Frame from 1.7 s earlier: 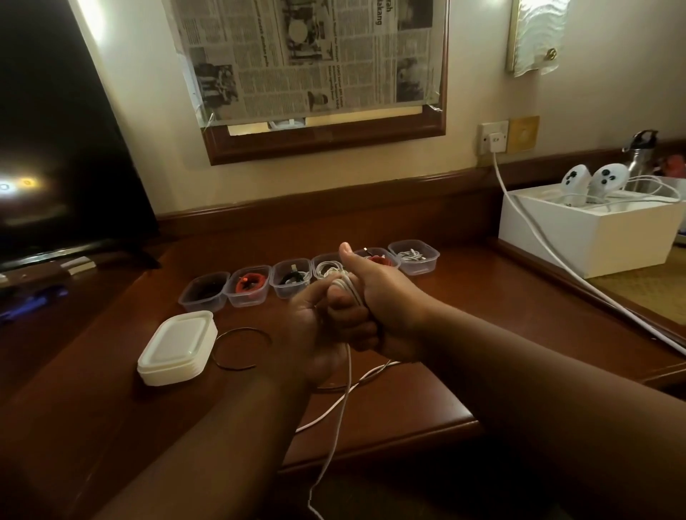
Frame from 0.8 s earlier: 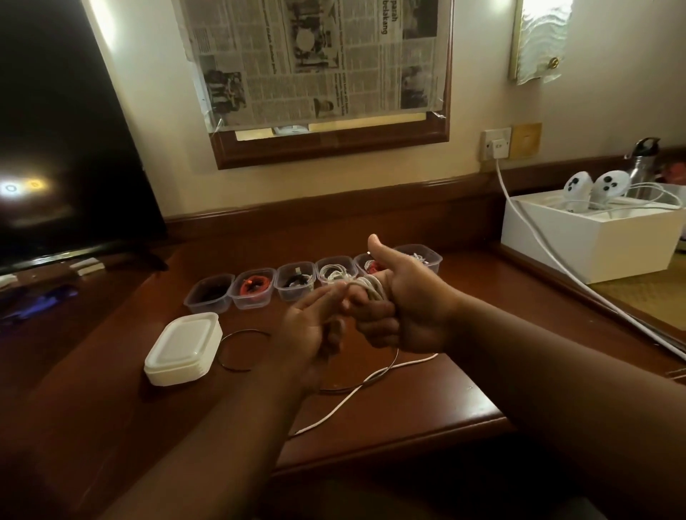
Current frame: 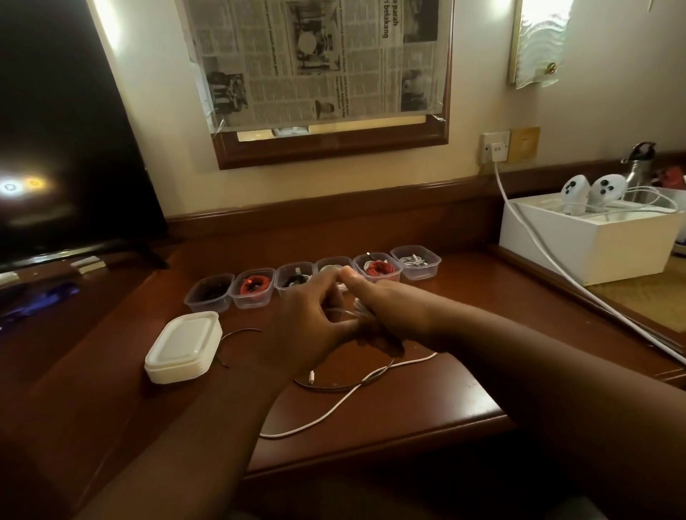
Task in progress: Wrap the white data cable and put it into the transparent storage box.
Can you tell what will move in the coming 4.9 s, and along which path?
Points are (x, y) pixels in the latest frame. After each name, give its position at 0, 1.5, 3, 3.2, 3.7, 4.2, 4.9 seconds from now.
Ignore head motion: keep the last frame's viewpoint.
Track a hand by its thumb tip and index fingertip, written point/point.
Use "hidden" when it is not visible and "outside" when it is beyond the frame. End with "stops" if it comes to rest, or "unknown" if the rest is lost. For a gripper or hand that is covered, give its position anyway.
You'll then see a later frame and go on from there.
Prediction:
white data cable: (356, 309) (346, 302) (356, 293) (355, 293) (357, 286) (355, 282) (347, 289)
left hand: (376, 317)/(361, 280) (338, 289)/(352, 285) (348, 296)/(352, 285) (347, 294)/(349, 282) (345, 284)/(349, 280) (353, 289)/(358, 289) (343, 289)/(356, 298)
right hand: (343, 264)/(357, 337) (355, 282)/(357, 294) (356, 291)/(364, 297) (359, 285)/(367, 292) (373, 269)/(364, 284) (369, 273)/(365, 285) (362, 279)/(362, 292)

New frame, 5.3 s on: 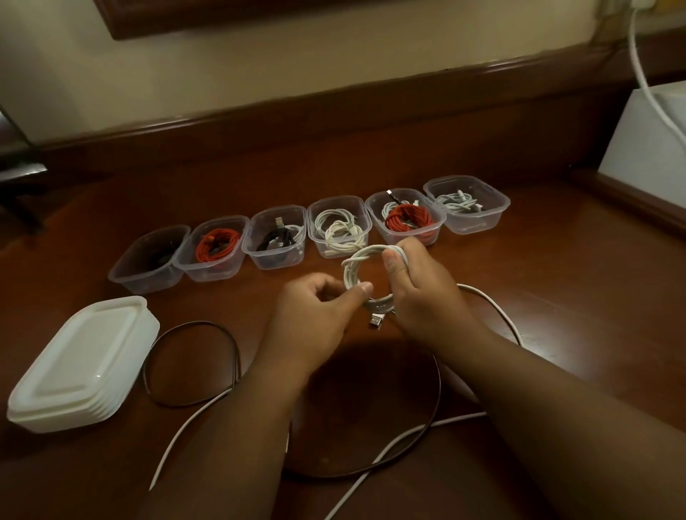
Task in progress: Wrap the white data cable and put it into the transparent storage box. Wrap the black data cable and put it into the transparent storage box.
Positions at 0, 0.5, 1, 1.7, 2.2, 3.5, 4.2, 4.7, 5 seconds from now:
white data cable: (356, 268) (386, 280) (421, 272) (263, 262) (155, 243) (158, 257) (135, 276) stops
black data cable: (319, 478) (319, 478) (319, 478) (319, 478) (319, 478) (319, 478) (229, 427) (217, 415) (94, 472)
left hand: (368, 280)/(359, 300) (388, 291)/(372, 317) (406, 285)/(377, 302) (255, 250)/(257, 243) (141, 234)/(138, 229) (183, 270)/(165, 264) (222, 370)/(241, 354) (228, 341)/(238, 332) (203, 309)/(222, 293)
right hand: (385, 248)/(388, 270) (400, 252)/(397, 275) (436, 244)/(435, 267) (293, 239)/(293, 257) (213, 339)/(220, 309) (211, 335)/(221, 313) (274, 344)/(259, 338) (280, 372)/(272, 362) (204, 374)/(226, 420)

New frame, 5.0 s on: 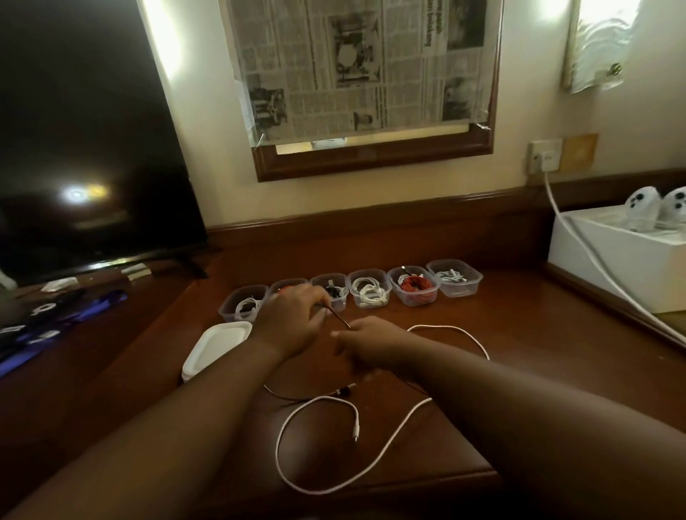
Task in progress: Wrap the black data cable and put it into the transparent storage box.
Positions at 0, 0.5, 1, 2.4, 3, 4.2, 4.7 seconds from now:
black data cable: (339, 316) (351, 251) (343, 312) (414, 168) (427, 169) (354, 314) (375, 322)
left hand: (325, 307)/(328, 304) (299, 280)/(313, 297) (302, 269)/(322, 277) (408, 369)/(413, 362) (335, 285)/(334, 306) (336, 284)/(355, 266) (383, 297)/(392, 357)
right hand: (331, 329)/(335, 353) (383, 273)/(378, 286) (342, 349)/(345, 350) (411, 188)/(405, 194) (448, 177)/(437, 193) (362, 362)/(368, 390) (404, 247)/(415, 282)

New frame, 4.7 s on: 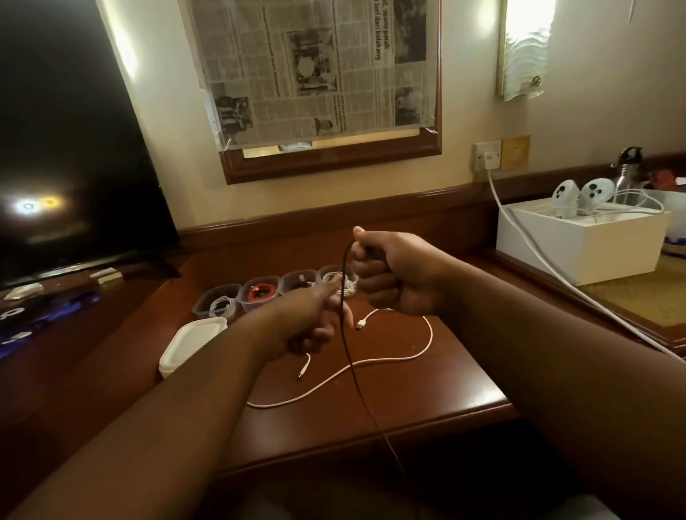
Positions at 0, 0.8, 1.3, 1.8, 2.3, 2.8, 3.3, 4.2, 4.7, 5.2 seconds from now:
black data cable: (344, 311) (343, 308) (375, 242) (352, 277) (348, 309) (356, 231) (348, 304) (344, 320) (347, 282) (350, 289)
left hand: (340, 275)/(350, 325) (350, 311)/(346, 323) (360, 310)/(372, 322) (347, 309)/(356, 337) (349, 307)/(345, 318) (345, 275)/(355, 271) (362, 301)/(350, 283) (349, 259)/(357, 288) (334, 275)/(342, 272) (345, 290)/(346, 279)
right hand: (353, 230)/(361, 256) (344, 304)/(351, 327) (343, 261)/(365, 276) (375, 212)/(363, 230) (329, 275)/(349, 318) (369, 199)/(333, 219) (335, 265)/(357, 318) (339, 279)/(335, 289) (358, 271)/(352, 285) (358, 274)/(355, 285)

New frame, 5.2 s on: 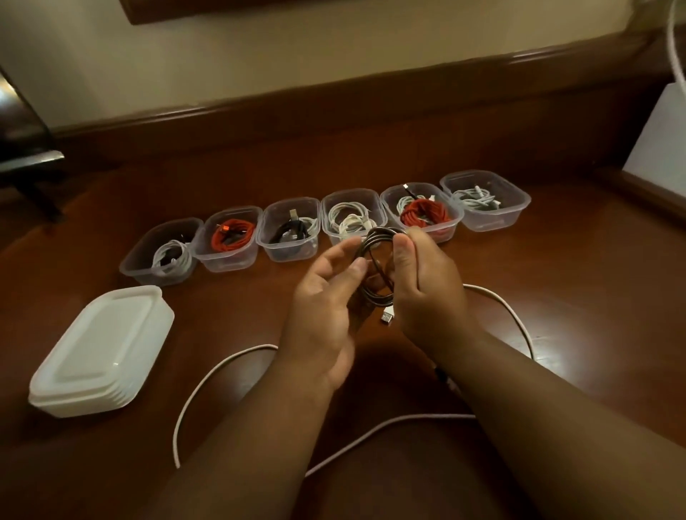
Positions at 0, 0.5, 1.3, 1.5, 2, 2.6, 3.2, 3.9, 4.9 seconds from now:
black data cable: (375, 263) (368, 267) (387, 258) (396, 246) (370, 250) (360, 264) (373, 259) (358, 250) (358, 269)
left hand: (365, 263)/(366, 238) (385, 273)/(367, 249) (360, 275)/(375, 272) (364, 267)/(374, 267) (364, 268)/(372, 258) (363, 265)/(364, 253) (358, 291)/(369, 247) (358, 268)/(351, 266) (362, 285)/(338, 251)
right hand: (394, 234)/(387, 258) (382, 243)/(391, 264) (416, 221)/(409, 253) (431, 214)/(419, 243) (390, 235)/(381, 262) (380, 251)/(375, 268) (395, 243)/(391, 258) (380, 251)/(368, 260) (384, 267)/(365, 275)

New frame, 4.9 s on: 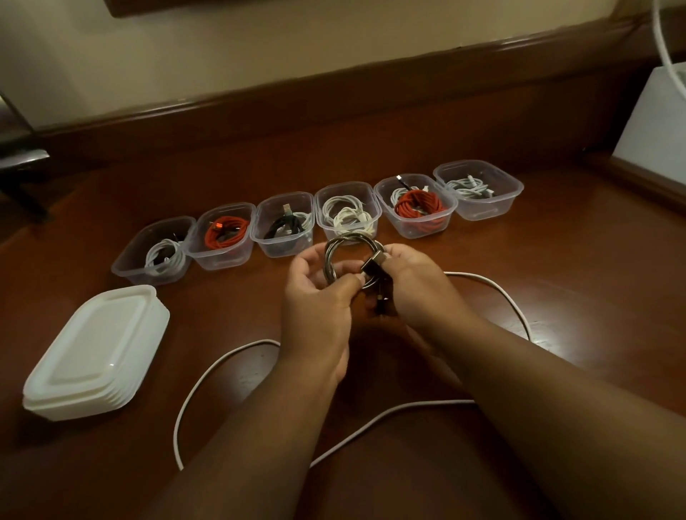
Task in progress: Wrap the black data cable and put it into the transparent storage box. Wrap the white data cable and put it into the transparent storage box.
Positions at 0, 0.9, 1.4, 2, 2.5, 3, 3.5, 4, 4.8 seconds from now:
black data cable: (354, 261) (377, 277) (447, 234) (485, 171) (479, 191) (487, 190) stops
white data cable: (372, 422) (372, 422) (372, 422) (372, 422) (372, 422) (372, 422) (390, 485) outside outside
left hand: (358, 276)/(333, 243) (361, 264)/(364, 244) (426, 225)/(424, 206) (479, 213)/(477, 188) (484, 220)/(481, 191) (419, 274)/(407, 266) (382, 381)/(375, 381) (296, 417)/(297, 429) (402, 440)/(413, 463)
right hand: (380, 257)/(361, 266) (392, 235)/(384, 258) (455, 211)/(454, 221) (486, 148)/(491, 147) (467, 183)/(472, 173) (465, 242)/(470, 244) (499, 349)/(496, 356) (462, 430)/(465, 424) (480, 398)/(517, 367)

